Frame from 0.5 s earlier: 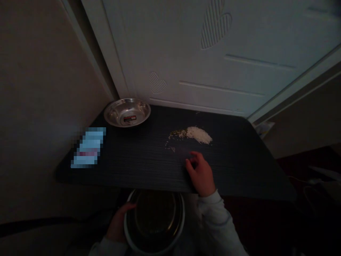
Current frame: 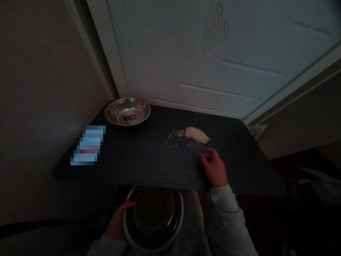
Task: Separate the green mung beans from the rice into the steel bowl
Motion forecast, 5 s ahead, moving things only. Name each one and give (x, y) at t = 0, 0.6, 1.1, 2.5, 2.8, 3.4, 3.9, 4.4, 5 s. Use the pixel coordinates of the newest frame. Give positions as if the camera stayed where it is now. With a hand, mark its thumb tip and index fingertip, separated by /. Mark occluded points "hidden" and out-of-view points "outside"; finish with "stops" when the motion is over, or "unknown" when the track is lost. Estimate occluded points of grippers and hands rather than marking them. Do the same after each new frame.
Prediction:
steel bowl with mung beans: (153, 217) (154, 216) (156, 214) (166, 205) (164, 206) (171, 218) (168, 217) (162, 213) (161, 209)
clear plastic scraper card: (198, 149) (197, 144) (205, 142) (188, 151) (186, 153) (178, 175) (174, 179) (177, 144) (181, 142)
left hand: (139, 203)/(139, 202) (140, 203)/(141, 203) (141, 201)/(142, 200) (145, 196)/(145, 189) (149, 194)/(151, 189) (156, 198)/(161, 194) (152, 200)/(155, 199) (147, 199)/(150, 200) (146, 196)/(149, 195)
right hand: (202, 155)/(204, 150) (203, 148)/(203, 142) (211, 146)/(211, 142) (196, 154)/(192, 148) (193, 155)/(189, 149) (186, 179)/(182, 170) (183, 183)/(178, 175) (185, 146)/(183, 140) (188, 146)/(186, 140)

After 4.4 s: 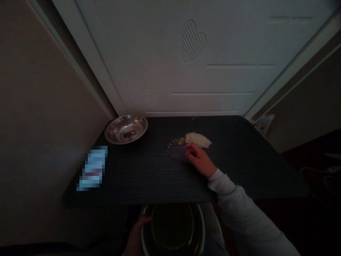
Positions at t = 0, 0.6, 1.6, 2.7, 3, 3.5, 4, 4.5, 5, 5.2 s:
steel bowl with mung beans: (173, 230) (172, 225) (159, 223) (162, 228) stops
clear plastic scraper card: (178, 153) (181, 151) (183, 154) (178, 158) (179, 158) (179, 158) (177, 159) (173, 163) (165, 182) (162, 191)
left hand: (156, 216)/(158, 217) (155, 212)/(158, 211) (143, 211)/(144, 208) (148, 212)/(147, 213) (147, 213)/(150, 211) (147, 213)/(150, 209) (146, 212)/(151, 207) (145, 211)/(149, 207) stops
right hand: (187, 153)/(184, 148) (189, 154)/(186, 148) (189, 159)/(191, 152) (186, 162)/(184, 155) (187, 161)/(185, 154) (187, 160)/(185, 153) (186, 163)/(183, 155) (180, 166)/(177, 159) (174, 184)/(169, 177) (173, 192)/(167, 184)

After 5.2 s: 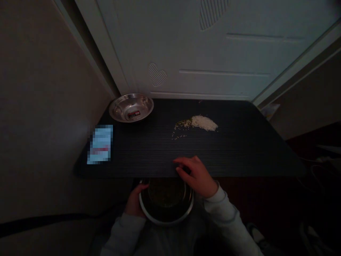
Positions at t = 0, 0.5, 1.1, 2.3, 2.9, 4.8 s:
steel bowl with mung beans: (166, 198) (167, 200) (167, 198) (174, 199) (173, 200) (179, 201)
clear plastic scraper card: (169, 167) (188, 138) (180, 133) (188, 140) (188, 138) (182, 156)
left hand: (151, 185)/(154, 182) (152, 186)/(155, 184) (153, 185)/(154, 182) (160, 184)/(162, 181) (158, 184)/(159, 182) (158, 182)/(160, 175)
right hand: (179, 168)/(173, 162) (195, 140)/(193, 135) (188, 137)/(185, 136) (198, 142)/(193, 138) (197, 139)/(194, 136) (191, 158)/(187, 153)

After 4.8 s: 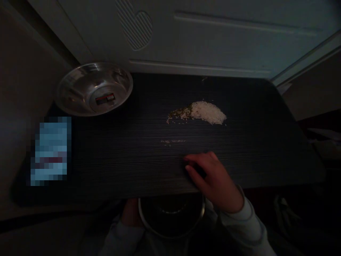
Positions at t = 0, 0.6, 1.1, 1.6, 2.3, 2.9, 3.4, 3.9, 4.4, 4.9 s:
steel bowl with mung beans: (172, 213) (170, 218) (165, 212) (166, 202) (166, 203) (164, 202) (162, 201) (161, 217) (172, 215) (169, 216)
clear plastic scraper card: (177, 164) (173, 179) (157, 151) (194, 134) (210, 117) (177, 107) (170, 113) (167, 121) (195, 126) (186, 128)
left hand: (147, 188)/(149, 180) (149, 200)/(152, 199) (146, 202)/(149, 202) (145, 197)/(146, 195) (144, 199)/(145, 196) unknown
right hand: (189, 168)/(183, 160) (186, 185)/(180, 176) (166, 150)/(169, 150) (202, 137)/(206, 139) (219, 118)/(219, 119) (185, 109)/(181, 104) (180, 115)/(176, 112) (178, 123)/(172, 119) (208, 124)/(204, 121) (198, 130)/(193, 126)

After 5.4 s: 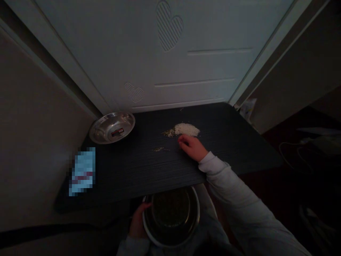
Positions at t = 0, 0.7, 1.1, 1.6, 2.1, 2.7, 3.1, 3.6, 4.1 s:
steel bowl with mung beans: (171, 215) (174, 216) (172, 215) (169, 216) (165, 217) (168, 215) (163, 215) stops
clear plastic scraper card: (173, 144) (169, 156) (166, 178) (166, 176) (155, 143) (151, 157) (163, 153) (147, 159) (147, 170)
left hand: (154, 204)/(156, 204) (155, 202)/(158, 199) (153, 205)/(156, 202) (151, 207)/(154, 203) (148, 207)/(149, 205) (150, 205)/(151, 204) (147, 205)/(147, 205) (146, 207)/(146, 206) (144, 206)/(143, 207)
right hand: (180, 143)/(177, 143) (177, 158)/(176, 157) (174, 178)/(173, 176) (174, 174)/(171, 172) (160, 141)/(158, 140) (157, 152)/(154, 152) (169, 151)/(167, 149) (153, 159)/(149, 157) (154, 169)/(149, 170)

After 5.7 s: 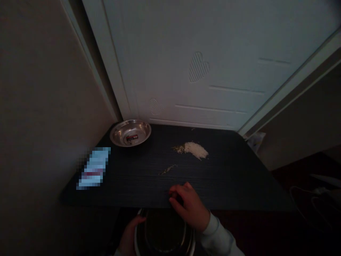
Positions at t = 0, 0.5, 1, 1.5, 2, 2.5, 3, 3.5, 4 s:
steel bowl with mung beans: (165, 232) (163, 232) (160, 232) (161, 241) (162, 241) (160, 242) (160, 243) (157, 243) (157, 241)
clear plastic scraper card: (164, 195) (173, 171) (173, 169) (170, 171) (172, 171) (176, 179) (173, 177) (164, 185) (160, 199)
right hand: (172, 202)/(169, 197) (180, 170)/(179, 166) (180, 170)/(178, 166) (177, 173)/(175, 168) (179, 174)/(177, 169) (184, 181)/(181, 176) (180, 180)/(178, 176) (172, 186)/(170, 182) (168, 205)/(166, 199)

